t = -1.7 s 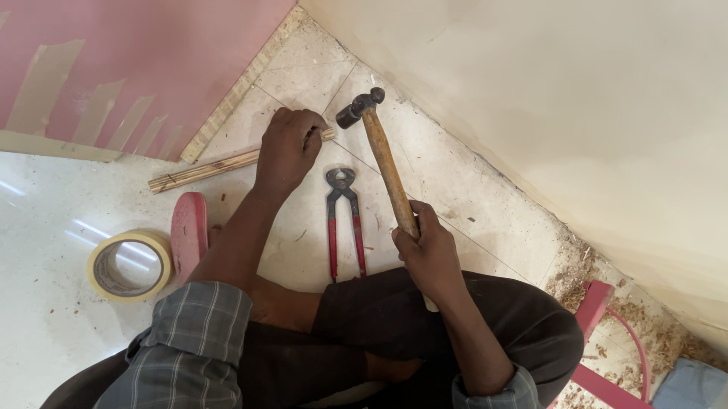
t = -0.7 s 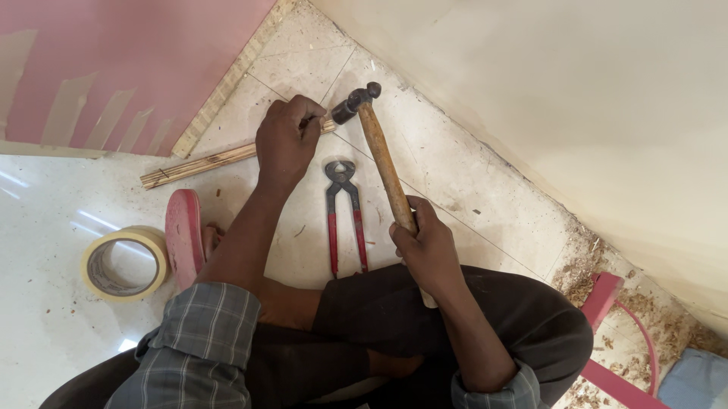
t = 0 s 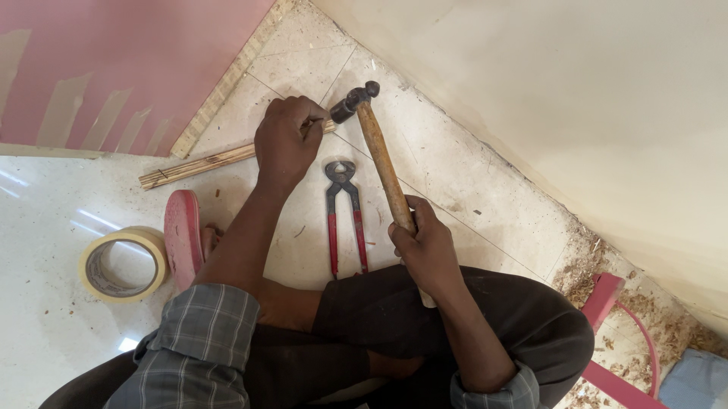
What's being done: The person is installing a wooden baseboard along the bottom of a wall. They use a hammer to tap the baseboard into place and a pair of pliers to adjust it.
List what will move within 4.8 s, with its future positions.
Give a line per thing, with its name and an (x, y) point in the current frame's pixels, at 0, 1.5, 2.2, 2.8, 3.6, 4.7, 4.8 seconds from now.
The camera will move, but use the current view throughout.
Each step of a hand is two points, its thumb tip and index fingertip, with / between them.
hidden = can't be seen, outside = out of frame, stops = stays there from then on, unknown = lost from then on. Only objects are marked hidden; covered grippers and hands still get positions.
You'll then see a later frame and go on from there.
ball-peen hammer with wooden handle: (384, 168) (381, 149) (371, 165) (352, 176) (346, 177) (370, 178) (381, 172)
wooden baseboard strip: (237, 155) (234, 158) (222, 166) (223, 167) (224, 167) (222, 172) (222, 165)
left hand: (321, 124)/(321, 119) (314, 131)/(304, 89) (297, 152)/(291, 137) (301, 156)/(288, 142) (301, 154)/(290, 142) (298, 159)/(286, 138) (277, 156)/(274, 136)
right hand: (391, 226)/(398, 203) (411, 217)/(416, 188) (404, 220)/(410, 185) (390, 227)/(396, 192) (396, 230)/(398, 189) (401, 230)/(408, 195) (406, 225)/(413, 191)

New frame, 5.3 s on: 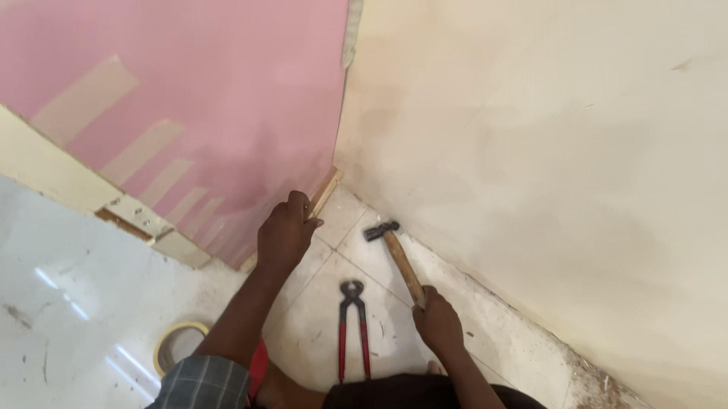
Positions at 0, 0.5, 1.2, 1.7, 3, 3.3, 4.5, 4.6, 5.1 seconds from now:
ball-peen hammer with wooden handle: (407, 270) (402, 200) (402, 200) (402, 200) (402, 200) (402, 200) (402, 200) (402, 200) (410, 269)
wooden baseboard strip: (298, 220) (337, 133) (349, 120) (350, 117) (351, 119) (353, 114) (345, 121) stops
left hand: (320, 223)/(301, 211) (354, 137)/(338, 124) (349, 115)/(344, 100) (357, 120)/(344, 99) (348, 130)/(352, 102) (349, 132)/(354, 103) (353, 124)/(339, 133) (351, 122)/(341, 132) (347, 130)/(344, 132)
right hand: (415, 308)/(424, 292) (365, 232)/(374, 217) (346, 143)/(356, 135) (344, 143)/(353, 127) (361, 131)/(359, 132) (363, 160)/(354, 139) (335, 192)/(339, 167) (341, 187)/(343, 165) (399, 283)/(409, 281)

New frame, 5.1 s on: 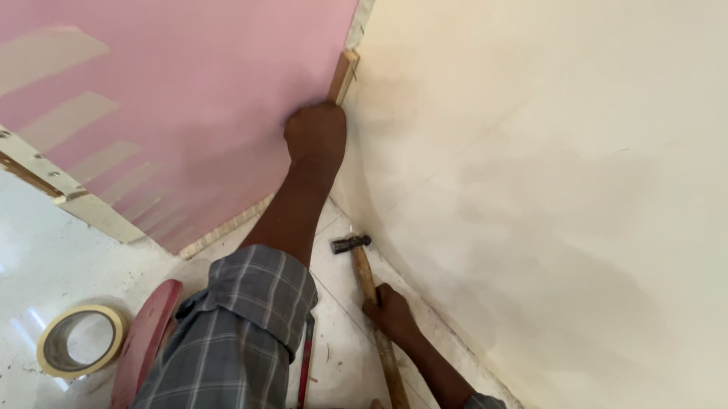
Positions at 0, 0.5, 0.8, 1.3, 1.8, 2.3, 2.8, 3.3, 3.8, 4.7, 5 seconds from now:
ball-peen hammer with wooden handle: (371, 298) (361, 183) (357, 149) (354, 133) (362, 121) (354, 119) (368, 145) (353, 123) (352, 111) (338, 242) (310, 217)
right hand: (359, 300)/(371, 299) (350, 206)/(364, 199) (350, 177)/(363, 173) (345, 166)/(358, 162) (349, 160)/(352, 157) (345, 165)/(357, 161) (355, 166)/(356, 166) (341, 169)/(351, 164) (341, 160)/(349, 154) (320, 233)/(314, 240) (292, 222)/(284, 226)

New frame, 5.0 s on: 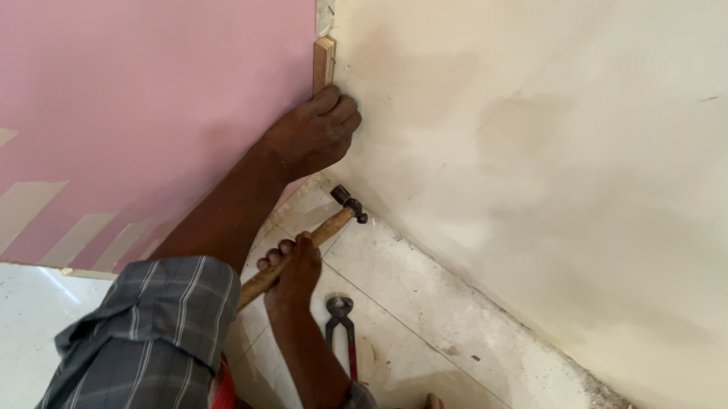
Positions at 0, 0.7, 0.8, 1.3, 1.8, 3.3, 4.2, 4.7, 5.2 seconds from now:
ball-peen hammer with wooden handle: (308, 242) (301, 235) (302, 231) (302, 210) (303, 232) (391, 241) (376, 219) (379, 215) (340, 241)
left hand: (329, 130)/(320, 125) (329, 123)/(328, 121) (326, 123)/(327, 122) (325, 127)/(325, 126) (329, 129)/(322, 128) (308, 118)/(310, 123) (309, 118)/(312, 121) (308, 119)/(311, 122) (313, 115)/(315, 116)
right hand: (306, 236)/(298, 241) (305, 224)/(277, 236) (305, 220)/(281, 228) (297, 203)/(278, 213) (313, 215)/(304, 221) (393, 255)/(388, 229) (369, 218)/(367, 203) (369, 215)/(368, 204) (331, 225)/(325, 241)

